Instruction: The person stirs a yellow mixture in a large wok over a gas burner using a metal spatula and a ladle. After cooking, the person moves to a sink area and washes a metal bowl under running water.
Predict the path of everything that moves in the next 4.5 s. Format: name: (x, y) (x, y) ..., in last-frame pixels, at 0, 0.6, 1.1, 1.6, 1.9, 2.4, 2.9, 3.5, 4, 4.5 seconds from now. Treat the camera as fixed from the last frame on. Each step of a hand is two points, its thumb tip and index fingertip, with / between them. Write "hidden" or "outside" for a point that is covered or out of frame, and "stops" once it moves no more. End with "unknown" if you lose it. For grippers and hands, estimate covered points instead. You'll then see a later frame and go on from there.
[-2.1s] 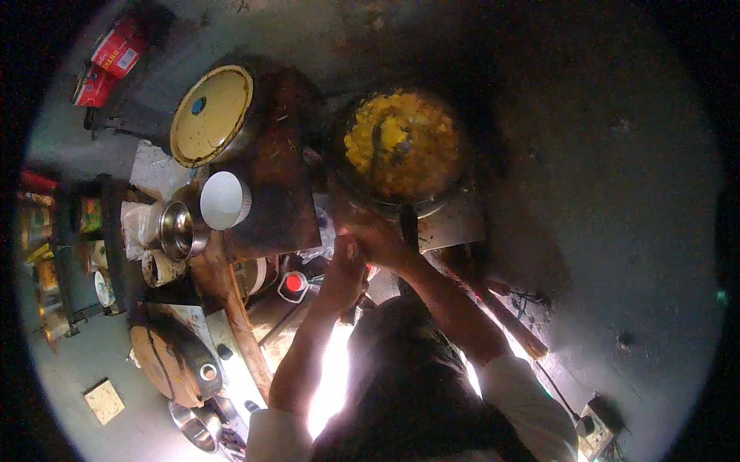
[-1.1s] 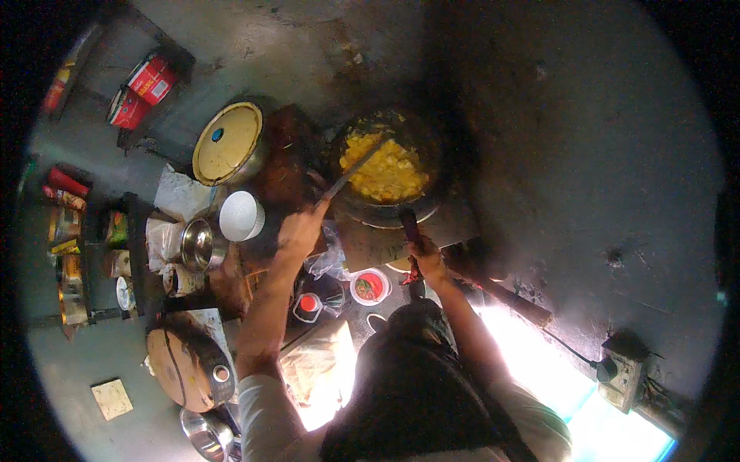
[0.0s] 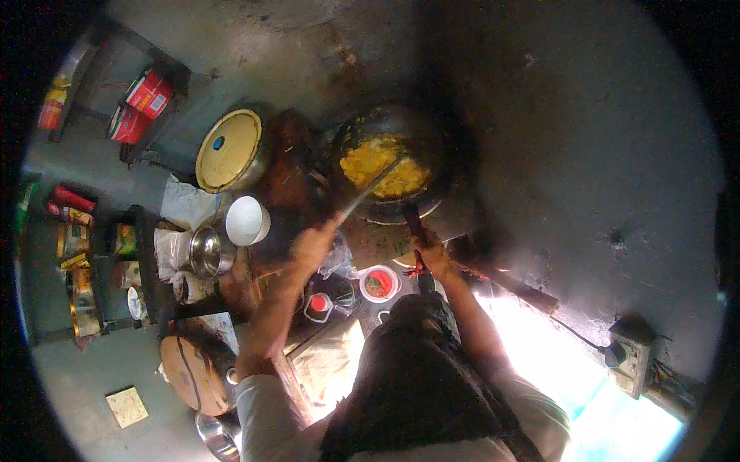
long metal ladle: (364, 193) (367, 207) (367, 191) (374, 219) (365, 229) (369, 220) (368, 218) (370, 210) (360, 214) (334, 219)
left hand: (329, 232)/(339, 211) (381, 262)/(371, 244) (366, 263)/(355, 247) (380, 285)/(372, 282) (376, 285)/(368, 283) (388, 244)/(384, 243) (368, 279)/(361, 280) (377, 271)/(371, 272) (351, 281)/(347, 280) (319, 259)/(315, 239)
right hand: (414, 240)/(415, 236) (413, 239)/(414, 240) (414, 239)/(414, 240) (414, 235)/(414, 246) (414, 235)/(415, 244) (404, 237)/(410, 239) (402, 238)/(405, 248) (401, 238)/(404, 240) (417, 236)/(420, 239) (412, 232)/(413, 242)

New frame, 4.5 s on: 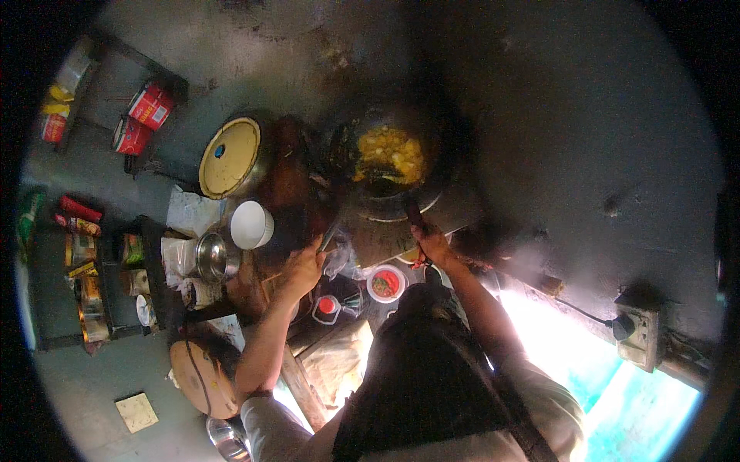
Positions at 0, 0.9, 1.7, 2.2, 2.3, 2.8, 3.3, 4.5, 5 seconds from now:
black wok with long handle: (386, 148) (388, 151) (390, 153) (392, 152) (391, 151) (394, 151) (388, 152) (390, 150) (384, 171)
long metal ladle: (339, 215) (378, 200) (387, 185) (389, 190) (360, 201) (370, 186) (353, 194) (370, 175) (343, 245)
left hand: (325, 254)/(321, 235) (368, 233)/(368, 228) (379, 224)/(387, 227) (379, 229)/(387, 231) (359, 243)/(357, 236) (351, 242)/(352, 212) (323, 250)/(330, 220) (376, 227)/(366, 207) (331, 313)/(324, 285)
right hand: (416, 226)/(418, 236) (419, 228)/(423, 238) (416, 236)/(420, 241) (419, 236)/(422, 236) (417, 243)/(421, 240) (420, 237)/(425, 238) (417, 235)/(423, 239) (412, 234)/(415, 239) (408, 254)/(415, 263)

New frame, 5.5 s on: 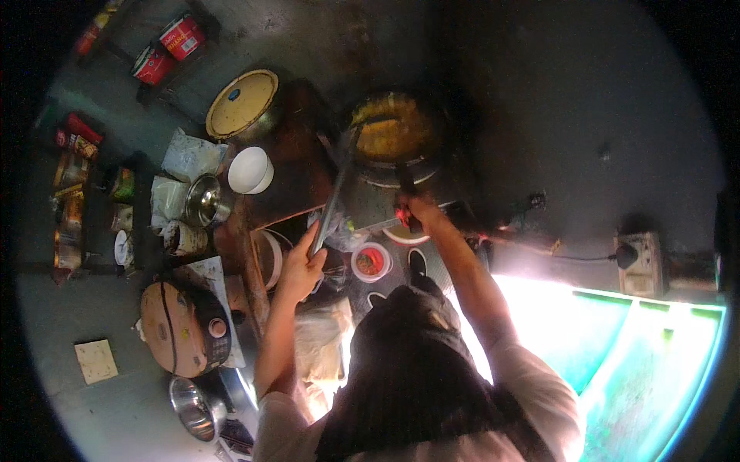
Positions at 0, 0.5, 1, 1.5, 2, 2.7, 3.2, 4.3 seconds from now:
black wok with long handle: (391, 129) (380, 124) stops
long metal ladle: (339, 185) (340, 145) (368, 137) (350, 139) (358, 141) (360, 159) (391, 144) (377, 154)
left hand: (315, 259)/(307, 230) (343, 195)/(332, 172) (374, 184)/(365, 159) (346, 191)/(343, 166) (365, 186)/(356, 165) (358, 213)/(361, 204) (378, 176)/(389, 169) (370, 184)/(377, 181)
right hand: (399, 212)/(396, 215) (399, 207)/(403, 211) (398, 200)/(401, 199) (399, 199)/(403, 200) (397, 203)/(399, 199) (357, 204)/(348, 192) (382, 183)/(386, 178) (368, 188)/(374, 179)

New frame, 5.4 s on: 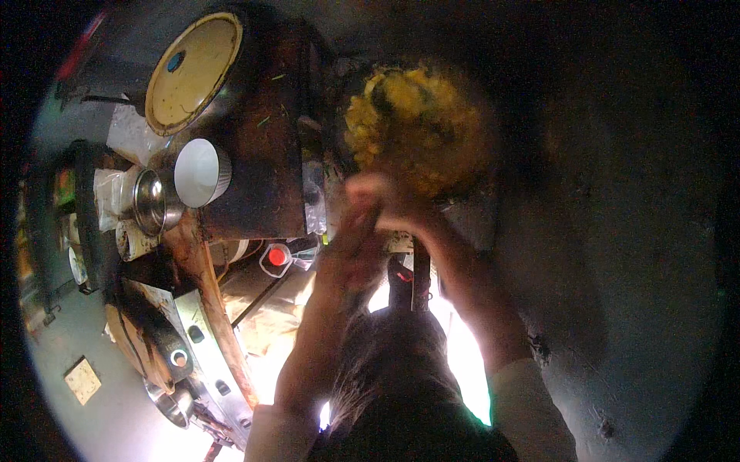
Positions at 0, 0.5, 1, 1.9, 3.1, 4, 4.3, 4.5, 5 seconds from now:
long metal ladle: (382, 164) (405, 187) (398, 191) (413, 222) (388, 174) (343, 146) (346, 219) (395, 263) (397, 266)
left hand: (363, 243)/(382, 216) (366, 238)/(381, 234) (353, 248)/(352, 237) (373, 268)/(374, 255) (371, 220)/(373, 186) (282, 180)/(301, 149) (349, 247)/(348, 239) (369, 278)/(367, 259) (384, 286)/(389, 280)
right hand: (364, 226)/(376, 216) (367, 234)/(377, 227) (337, 235)/(344, 224) (357, 245)/(363, 232) (411, 250)/(419, 238) (419, 239)/(417, 244) (412, 239)/(409, 247) (408, 235)/(407, 244) (408, 234)/(405, 239)

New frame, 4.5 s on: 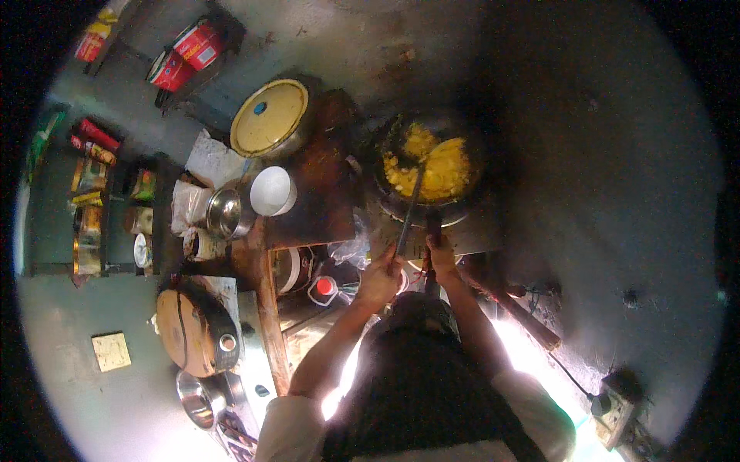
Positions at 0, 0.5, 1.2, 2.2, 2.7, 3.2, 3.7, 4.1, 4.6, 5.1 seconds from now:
long metal ladle: (412, 208) (413, 206) (376, 221) (408, 186) (402, 225) (402, 225) (402, 225) (408, 194) (413, 159) (363, 188)
left hand: (401, 258)/(399, 247) (412, 262)/(416, 260) (338, 281)/(342, 251) (384, 246)/(378, 232) (378, 283)/(376, 276) (373, 273)/(367, 257) (372, 275)/(370, 270) (391, 260)/(392, 236) (362, 207)/(382, 177) (352, 242)/(354, 221)
right hand: (429, 234)/(429, 243) (430, 238)/(429, 244) (427, 237)/(429, 244) (428, 239)/(429, 245) (467, 277)/(470, 267) (470, 276)/(465, 274) (467, 277)/(468, 270) (439, 246)/(433, 249) (431, 244)/(429, 250) (431, 247)/(429, 249)

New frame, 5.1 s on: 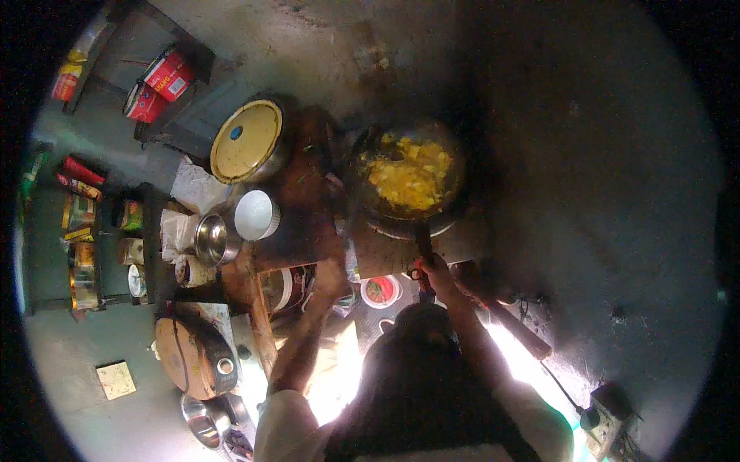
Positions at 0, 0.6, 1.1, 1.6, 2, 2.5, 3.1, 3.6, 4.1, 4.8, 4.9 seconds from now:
long metal ladle: (347, 208) (367, 243) (383, 245) (398, 225) (397, 209) (395, 211) (366, 223) (370, 220) (400, 200) (366, 201) (360, 181)
left hand: (341, 259)/(342, 238) (376, 288)/(372, 272) (367, 291)/(370, 274) (381, 270)/(379, 248) (365, 247)/(370, 223) (371, 251)/(374, 231) (336, 265)/(337, 246) (358, 258)/(358, 252) (385, 255)/(386, 246) (338, 250)/(341, 225) (344, 235)/(343, 207)

